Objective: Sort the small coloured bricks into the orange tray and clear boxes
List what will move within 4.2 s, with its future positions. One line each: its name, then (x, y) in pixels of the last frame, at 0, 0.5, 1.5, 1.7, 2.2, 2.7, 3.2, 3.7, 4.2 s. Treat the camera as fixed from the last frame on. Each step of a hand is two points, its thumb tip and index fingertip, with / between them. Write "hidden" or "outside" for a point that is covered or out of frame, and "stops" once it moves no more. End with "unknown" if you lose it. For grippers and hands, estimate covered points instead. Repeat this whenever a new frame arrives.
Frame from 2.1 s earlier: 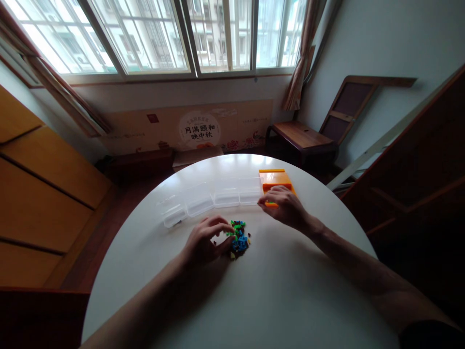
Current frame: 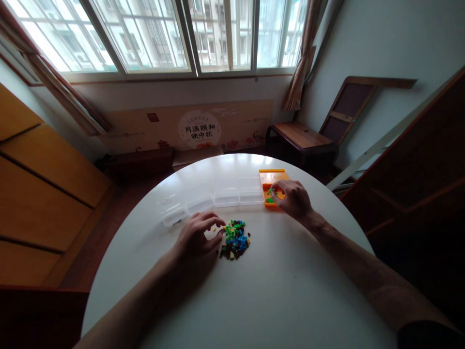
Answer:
small green brick: hidden hidden hidden (243, 225) (253, 210) (269, 193) hidden hidden hidden
left hand: (221, 230)/(224, 229) (228, 231)/(233, 225) (227, 231)/(233, 228) (227, 231)/(232, 228) (227, 231)/(231, 227) (224, 228)/(228, 225) (225, 227)/(226, 229) (230, 226)/(232, 226) (237, 234)/(237, 233)
right hand: (274, 192)/(274, 192) (247, 229)/(236, 226) (244, 232)/(240, 231) (245, 230)/(243, 230) (255, 212)/(253, 212) (272, 194)/(271, 194) (256, 210)/(255, 212) (246, 230)/(242, 226) (242, 233)/(240, 233)

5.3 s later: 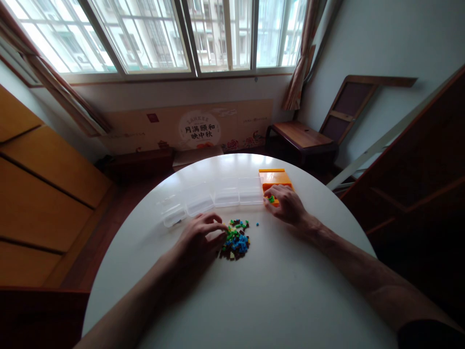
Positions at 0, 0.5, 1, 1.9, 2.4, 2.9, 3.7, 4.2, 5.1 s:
small green brick: hidden hidden (241, 230) (256, 206) (273, 195) hidden hidden hidden hidden
left hand: (225, 234)/(227, 232) (224, 229)/(226, 230) (235, 231)/(235, 230) (225, 228)/(226, 228) (221, 232)/(224, 231) (227, 236)/(236, 230) stops
right hand: (267, 200)/(266, 199) (257, 209)/(257, 210) (242, 235)/(242, 228) (257, 206)/(258, 209) (274, 195)/(275, 195) (244, 230)/(237, 229) (244, 231)/(243, 230) (245, 232)/(243, 232) (246, 226)/(242, 227)

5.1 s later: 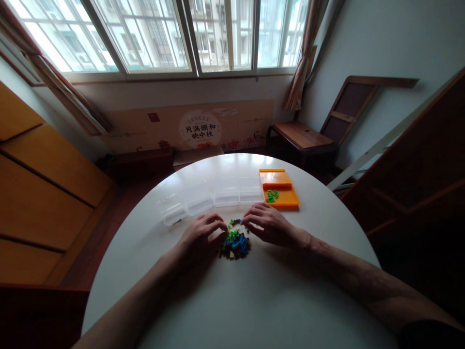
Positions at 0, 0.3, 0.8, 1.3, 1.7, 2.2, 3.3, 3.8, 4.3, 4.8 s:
small green brick: hidden (247, 227) (247, 227) (247, 227) (247, 226) (272, 190) hidden hidden hidden hidden
right hand: (245, 226)/(242, 227) (262, 200)/(258, 201) (271, 195)/(266, 194) (251, 229)/(248, 228) (248, 226)/(247, 229) (273, 193)/(272, 191) (255, 210)/(255, 213) (272, 195)/(271, 196) (260, 205)/(260, 207) (247, 226)/(244, 225)

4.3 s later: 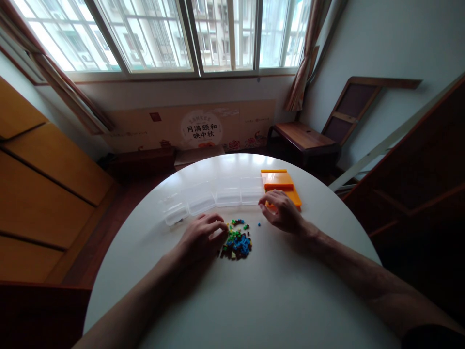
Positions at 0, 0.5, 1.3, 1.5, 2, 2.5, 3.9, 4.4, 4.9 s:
left hand: (226, 231)/(226, 233) (227, 228)/(226, 231) (231, 230)/(232, 232) (232, 232)/(232, 233) (239, 236)/(237, 235) (221, 230)/(222, 231) (228, 230)/(229, 229) stops
right hand: (263, 206)/(262, 208) (249, 227)/(246, 225) (247, 236)/(242, 231) (246, 236)/(243, 231) (245, 233)/(245, 233) (276, 196)/(276, 197) (255, 215)/(258, 219) (255, 217)/(258, 221) (254, 219)/(256, 223)

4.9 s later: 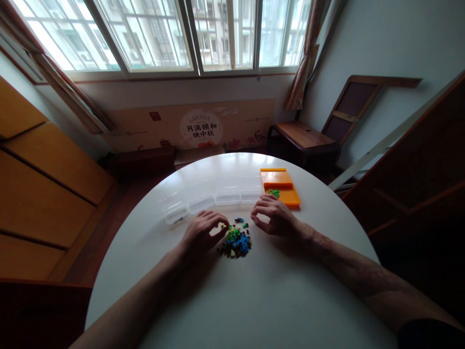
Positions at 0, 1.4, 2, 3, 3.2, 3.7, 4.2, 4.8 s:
left hand: (228, 227)/(228, 228) (222, 230)/(225, 230) (226, 227)/(228, 228) (230, 227)/(232, 226) (230, 227)/(231, 227) (230, 232)/(234, 229) (219, 211)/(223, 201) (220, 216)/(223, 207)
right hand: (253, 217)/(255, 221) (276, 195)/(277, 197) (261, 203)/(265, 209) (264, 200)/(265, 203) (267, 195)/(266, 197) (276, 195)/(277, 198) (262, 198)/(259, 193) (262, 207)/(256, 202)

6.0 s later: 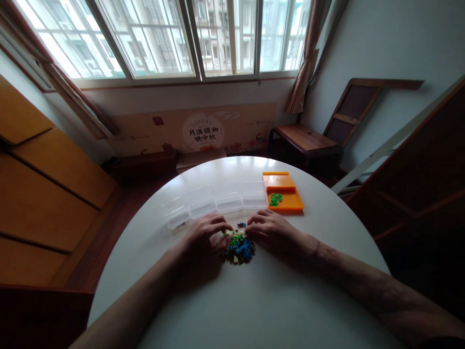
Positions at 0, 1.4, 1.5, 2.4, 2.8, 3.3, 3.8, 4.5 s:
small green brick: hidden (253, 230) (254, 230) (271, 204) hidden hidden hidden hidden
right hand: (250, 235)/(246, 235) (253, 227)/(253, 230) (253, 228)/(253, 230) (274, 204)/(273, 203) (260, 238)/(259, 238) (261, 224)/(260, 226) (275, 201)/(275, 199) (269, 207)/(267, 205)

